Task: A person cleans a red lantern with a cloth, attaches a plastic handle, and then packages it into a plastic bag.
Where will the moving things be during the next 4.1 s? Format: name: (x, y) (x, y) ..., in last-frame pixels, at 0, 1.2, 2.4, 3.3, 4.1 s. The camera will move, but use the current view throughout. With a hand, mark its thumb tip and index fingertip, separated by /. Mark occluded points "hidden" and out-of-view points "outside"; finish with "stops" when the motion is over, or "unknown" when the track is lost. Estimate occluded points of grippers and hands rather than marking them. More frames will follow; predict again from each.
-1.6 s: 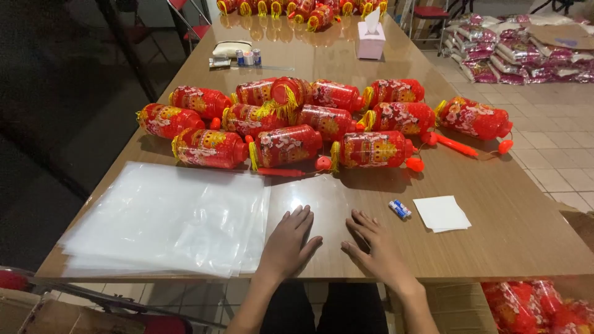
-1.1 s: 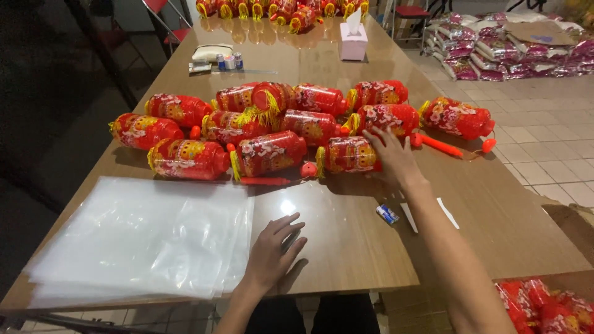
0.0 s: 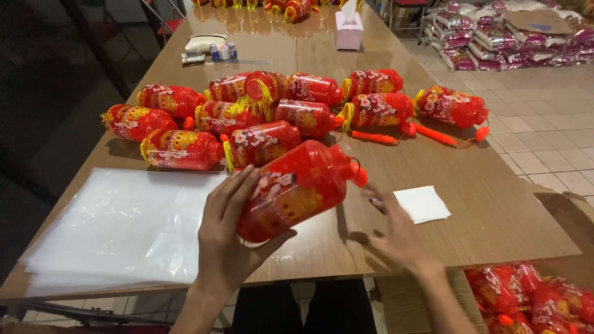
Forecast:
red lantern with yellow tassel and stick handle: (292, 190) (281, 214) (273, 213) (273, 218) (268, 216)
folded white tissue cloth: (421, 204) (421, 204) (284, 186) (259, 201) (274, 185)
left hand: (294, 232)/(254, 173) (286, 217)/(256, 204) (288, 240)/(243, 196) (285, 250)/(252, 207) (273, 238)/(245, 204)
right hand: (350, 236)/(364, 180) (329, 232)/(339, 214) (312, 206)/(310, 194) (278, 262)/(264, 208) (294, 230)/(283, 185)

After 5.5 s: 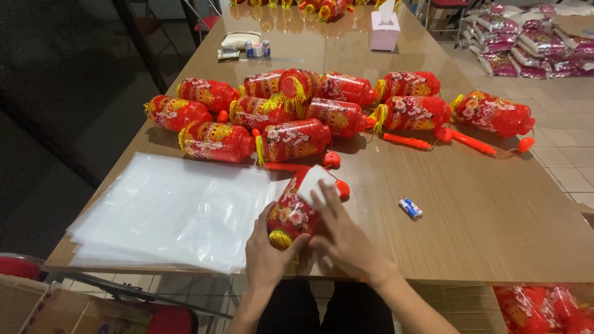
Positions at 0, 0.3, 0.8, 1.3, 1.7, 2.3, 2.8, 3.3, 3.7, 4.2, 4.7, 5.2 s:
folded white tissue cloth: (315, 184) (315, 180) (310, 198) (322, 171) (300, 206) (319, 171) (300, 197) (314, 186) (308, 188) (322, 183) (313, 169) (322, 194)
left hand: (308, 234)/(273, 204) (310, 236)/(273, 204) (317, 243)/(275, 204) (317, 242)/(276, 213) (308, 238)/(275, 200) (308, 234)/(268, 197) (313, 245)/(271, 205) (314, 241)/(271, 205) (314, 242)/(275, 213) (316, 239)/(276, 203) (312, 237)/(271, 210) (311, 238)/(273, 215)
right hand: (310, 238)/(309, 188) (315, 226)/(309, 183) (301, 254)/(304, 203) (322, 203)/(319, 172) (286, 276)/(293, 216) (323, 200)/(322, 169) (297, 248)/(292, 205) (312, 227)/(309, 188) (307, 231)/(303, 193) (324, 213)/(320, 182) (313, 200)/(307, 173) (319, 230)/(314, 198)

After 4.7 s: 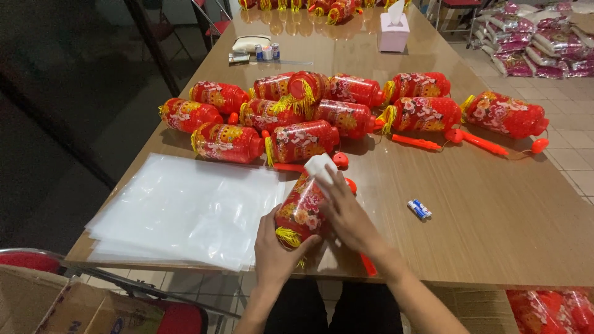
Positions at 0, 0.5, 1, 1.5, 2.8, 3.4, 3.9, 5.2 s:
folded white tissue cloth: (320, 169) (329, 193) (323, 182) (338, 184) (306, 211) (337, 174) (309, 210) (332, 170)
right hand: (320, 199)/(314, 173) (326, 228)/(321, 198) (320, 220)/(315, 185) (337, 211)/(334, 183) (293, 278)/(295, 224) (339, 196)/(333, 170) (303, 270)/(304, 215) (335, 198)/(330, 170)

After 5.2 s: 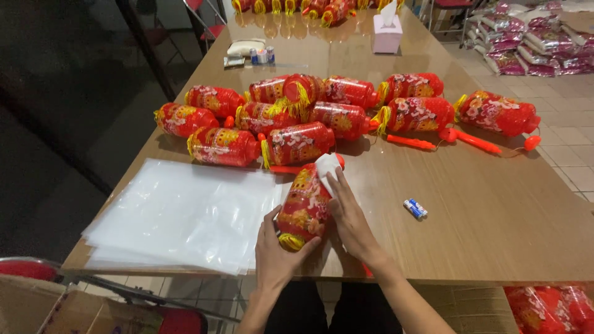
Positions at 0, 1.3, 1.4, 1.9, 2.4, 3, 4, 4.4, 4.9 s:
red lantern with yellow tassel and stick handle: (305, 208) (334, 212) (330, 204) (331, 213) (300, 209) (310, 220) (333, 218) stops
folded white tissue cloth: (328, 172) (372, 190) (363, 201) (371, 190) (403, 177) (373, 167) (373, 172) (381, 168) (382, 162)
left hand: (320, 238)/(281, 210) (331, 232)/(311, 184) (327, 225)/(302, 184) (313, 230)/(311, 192) (259, 207)/(290, 204) (269, 211)/(304, 215) (345, 183)/(333, 154) (365, 172)/(359, 156) (360, 161)/(356, 149)
right hand: (331, 199)/(326, 171) (382, 237)/(381, 177) (374, 252)/(365, 186) (383, 235)/(365, 173) (450, 199)/(415, 166) (371, 190)/(377, 159) (359, 174)/(372, 151) (361, 176)/(370, 156) (425, 167)/(379, 147)

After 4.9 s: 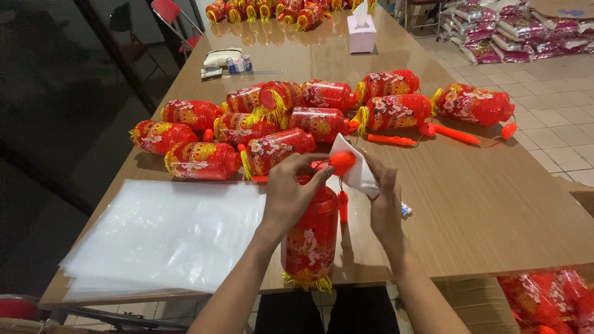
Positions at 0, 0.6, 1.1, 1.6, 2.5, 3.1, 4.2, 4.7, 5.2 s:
red lantern with yellow tassel and stick handle: (310, 232) (308, 240) (313, 245) (315, 240) (314, 235) (315, 243) (313, 248) (311, 236) (308, 234)
folded white tissue cloth: (356, 167) (338, 170) (336, 178) (359, 197) (357, 225) (366, 204) (352, 219) (362, 226) (359, 223)
left hand: (333, 169)/(329, 156) (330, 172)/(329, 161) (327, 171)/(324, 164) (321, 173)/(321, 152) (297, 171)/(297, 154) (309, 183)/(312, 161) (305, 181)/(308, 161) (287, 174)/(288, 156) (282, 171)/(283, 155)
right hand: (398, 169)/(354, 151) (342, 244)/(329, 178) (340, 241)/(326, 177) (387, 187)/(355, 175) (358, 216)/(345, 211) (382, 195)/(362, 189) (350, 218)/(340, 205) (354, 224)/(346, 215) (356, 222)/(346, 214)

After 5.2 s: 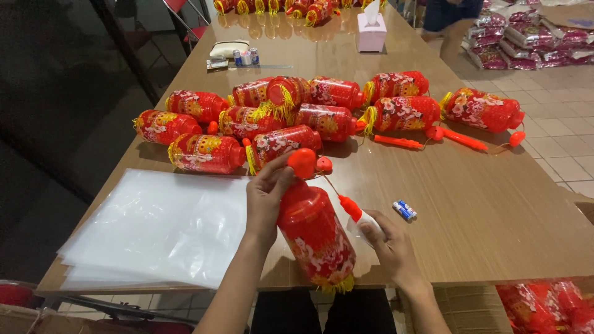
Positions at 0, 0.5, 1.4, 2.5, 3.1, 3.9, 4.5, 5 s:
red lantern with yellow tassel and stick handle: (315, 234) (308, 229) (314, 240) (320, 247) stops
folded white tissue cloth: (366, 225) (385, 214) (407, 198) (347, 211) (362, 209) (365, 213) (387, 209) (390, 193)
left hand: (292, 168)/(292, 153) (283, 164)/(280, 158) (325, 199)/(325, 183) (330, 214)/(332, 191) (332, 211)/(331, 197) (335, 212)/(332, 193) (333, 209)/(331, 197) (332, 206)/(331, 201)
right hand: (363, 224)/(352, 215) (379, 215)/(371, 203) (405, 193)/(402, 192) (340, 212)/(329, 196) (360, 214)/(353, 200) (359, 220)/(353, 206) (383, 211)/(380, 203) (390, 194)/(388, 185)

